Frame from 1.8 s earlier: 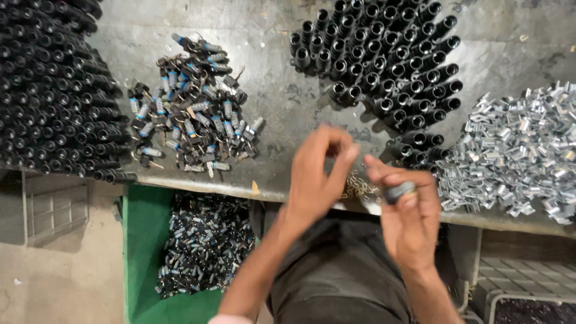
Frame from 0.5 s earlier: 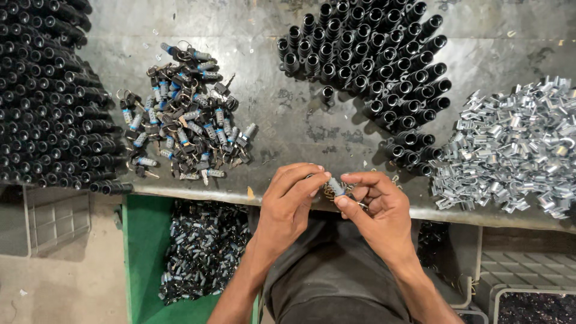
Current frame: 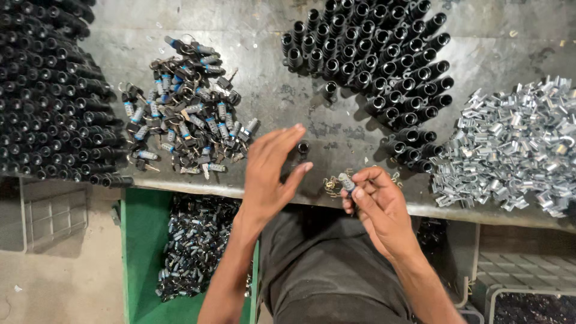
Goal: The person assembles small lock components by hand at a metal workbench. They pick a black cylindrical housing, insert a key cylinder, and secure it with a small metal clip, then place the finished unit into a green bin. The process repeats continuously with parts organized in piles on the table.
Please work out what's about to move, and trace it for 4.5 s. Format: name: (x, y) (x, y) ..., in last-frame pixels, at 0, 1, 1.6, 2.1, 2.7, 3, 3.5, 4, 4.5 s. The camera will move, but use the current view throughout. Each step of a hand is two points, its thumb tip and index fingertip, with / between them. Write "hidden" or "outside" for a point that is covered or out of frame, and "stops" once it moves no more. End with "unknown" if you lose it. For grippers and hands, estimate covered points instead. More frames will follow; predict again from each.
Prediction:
grey key cylinder with keys: (347, 184) (305, 197) (331, 203) (345, 179) (328, 201) (358, 214) (409, 237) hidden hidden
black cylindrical housing: (302, 149) (302, 149) (302, 149) (315, 176) (319, 203) (420, 247) (413, 243) hidden hidden
grey key cylinder with keys: (249, 128) (249, 128) (249, 128) (249, 128) (249, 128) (249, 128) (256, 124) (247, 134) (311, 196)
left hand: (307, 164)/(301, 132) (296, 201)/(306, 189) (328, 209)/(321, 200) (320, 180)/(319, 165) (314, 204)/(330, 189) (392, 270)/(404, 229) (261, 130)/(247, 113) (252, 137)/(250, 129) (316, 202)/(316, 192)
right hand: (358, 192)/(358, 181) (331, 202)/(331, 193) (335, 201)/(326, 190) (352, 187)/(338, 172) (327, 207)/(334, 201) (411, 251)/(410, 240) (421, 230)/(413, 230) (369, 235)/(364, 215) (360, 208)/(364, 202)

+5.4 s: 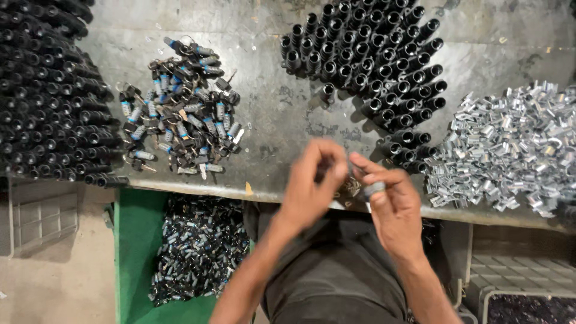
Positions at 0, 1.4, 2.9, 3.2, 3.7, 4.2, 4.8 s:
grey key cylinder with keys: (373, 189) (347, 203) hidden hidden hidden hidden hidden
black cylindrical housing: (328, 93) (330, 197) (430, 274) hidden hidden hidden hidden
grey key cylinder with keys: (233, 131) (233, 131) (233, 131) (234, 130) (297, 195) (330, 190) (337, 190)
left hand: (347, 161)/(341, 155) (324, 201)/(339, 180) (242, 155)/(234, 144) (238, 133)/(231, 123) (294, 182)/(312, 192) (321, 196)/(328, 188) (331, 197)/(337, 185)
right hand: (374, 192)/(367, 181) (336, 207)/(344, 200) (423, 256)/(424, 264) (390, 250)/(382, 231) (360, 209)/(360, 202) (346, 195)/(348, 185) (350, 195)/(357, 190)

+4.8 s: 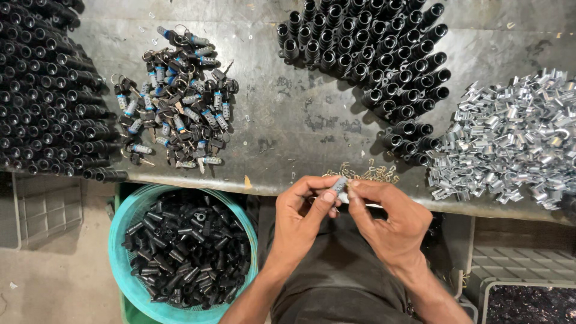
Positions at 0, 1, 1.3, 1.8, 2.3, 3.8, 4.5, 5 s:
grey key cylinder with keys: (338, 186) (439, 197) (383, 182) (376, 196) hidden hidden hidden hidden
black cylindrical housing: (395, 141) (397, 141) (365, 179) (364, 189) hidden hidden hidden hidden
grey key cylinder with keys: hidden hidden hidden hidden hidden (411, 206) (352, 181) (354, 191)
left hand: (333, 194)/(339, 181) (393, 150)/(398, 142) (362, 186)/(370, 167) (346, 193)/(357, 177) (270, 130)/(274, 122) (397, 207)/(395, 203) (344, 186)/(354, 175) (344, 190)/(360, 182)
right hand: (352, 191)/(359, 186) (443, 197)/(431, 192) (388, 192)/(384, 173) (363, 194)/(375, 189) (438, 263)/(429, 237) (410, 210)/(409, 193) (378, 189)/(386, 163) (371, 189)/(373, 182)

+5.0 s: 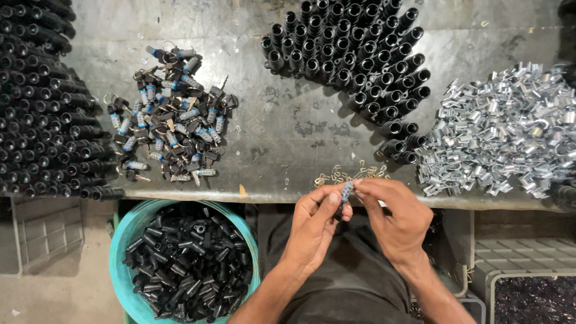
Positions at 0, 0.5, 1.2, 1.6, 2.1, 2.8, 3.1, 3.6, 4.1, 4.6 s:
grey key cylinder with keys: (346, 193) (362, 196) (398, 183) (370, 194) hidden hidden hidden hidden hidden hidden
black cylindrical housing: (397, 148) (397, 148) (367, 176) (356, 188) (411, 244) hidden hidden hidden hidden hidden
grey key cylinder with keys: hidden hidden hidden hidden hidden (198, 88) (325, 174) (357, 188) (409, 177) (350, 182)
black cylindrical housing: (359, 100) (359, 100) (359, 100) (359, 100) (359, 100) (359, 100) (359, 100) (359, 100) (362, 99) (338, 181)
small brass clip: hidden hidden hidden hidden hidden (323, 202) (338, 179) hidden hidden hidden
left hand: (336, 193)/(351, 185) (357, 204)/(359, 196) (376, 182)/(377, 162) (356, 196)/(367, 180) (377, 261)/(376, 227) (190, 83)/(205, 73) (315, 170)/(325, 168) (348, 194)/(349, 188) (379, 123)/(375, 116) (340, 188)/(351, 173)
right hand: (363, 190)/(363, 183) (369, 200)/(372, 184) (404, 193)/(398, 172) (366, 201)/(378, 191) (442, 244)/(432, 225) (334, 205)/(334, 196) (346, 186)/(347, 177) (361, 191)/(365, 181) (411, 175)/(398, 167) (360, 197)/(361, 182)

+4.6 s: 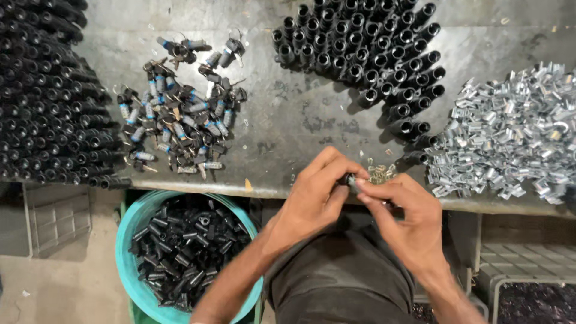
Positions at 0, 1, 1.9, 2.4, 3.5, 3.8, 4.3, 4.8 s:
grey key cylinder with keys: (356, 183) hidden (325, 208) hidden hidden hidden hidden hidden
black cylindrical housing: (345, 180) (328, 225) (298, 202) (260, 187) (418, 255) hidden hidden hidden
grey key cylinder with keys: (227, 57) (227, 57) (227, 57) (227, 57) (227, 57) (239, 58) (317, 191) (345, 194)
left hand: (346, 188)/(358, 173) (326, 233)/(331, 214) (290, 216)/(280, 211) (255, 187)/(255, 186) (216, 82)/(203, 58) (235, 69)/(230, 56) (314, 194)/(327, 191) (334, 194)/(343, 190)
right hand: (366, 198)/(367, 183) (337, 214)/(324, 205) (324, 213)/(317, 198) (288, 201)/(276, 196) (427, 242)/(417, 243) (333, 213)/(328, 195) (347, 200)/(344, 189) (364, 199)/(366, 189)

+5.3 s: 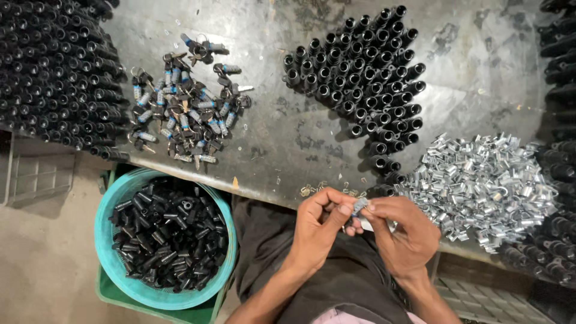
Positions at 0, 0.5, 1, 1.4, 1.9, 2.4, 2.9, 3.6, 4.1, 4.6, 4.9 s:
grey key cylinder with keys: (359, 207) (384, 203) (374, 189) (337, 208) hidden hidden hidden hidden hidden hidden hidden
black cylindrical housing: (356, 131) (356, 131) (341, 171) (323, 201) (368, 236) hidden hidden hidden hidden hidden hidden
grey key cylinder with keys: (230, 69) (230, 69) (230, 69) (230, 69) (230, 69) (222, 75) (253, 199) (289, 207) (316, 208) (328, 193) (305, 194)
black cylindrical housing: (292, 77) (292, 77) (292, 77) (292, 77) (292, 77) (292, 77) (292, 77) (292, 77) (292, 77) (276, 124) (291, 186)
left hand: (350, 204)/(356, 203) (355, 179)/(349, 178) (340, 183)/(348, 165) (315, 196)/(333, 191) (338, 265)/(355, 213) (224, 76)/(219, 60) (247, 185)/(256, 193) (281, 214)/(287, 206) (292, 180)/(290, 173) (287, 129)/(281, 114) (288, 196)/(299, 182)
right hand: (366, 207)/(374, 204) (390, 208)/(373, 194) (372, 199)/(363, 182) (332, 212)/(334, 200) (352, 235)/(354, 225) (297, 224)/(300, 201) (292, 212)/(292, 204) (296, 213)/(302, 211) (320, 210)/(309, 199) (329, 200)/(319, 184) (308, 201)/(307, 186)

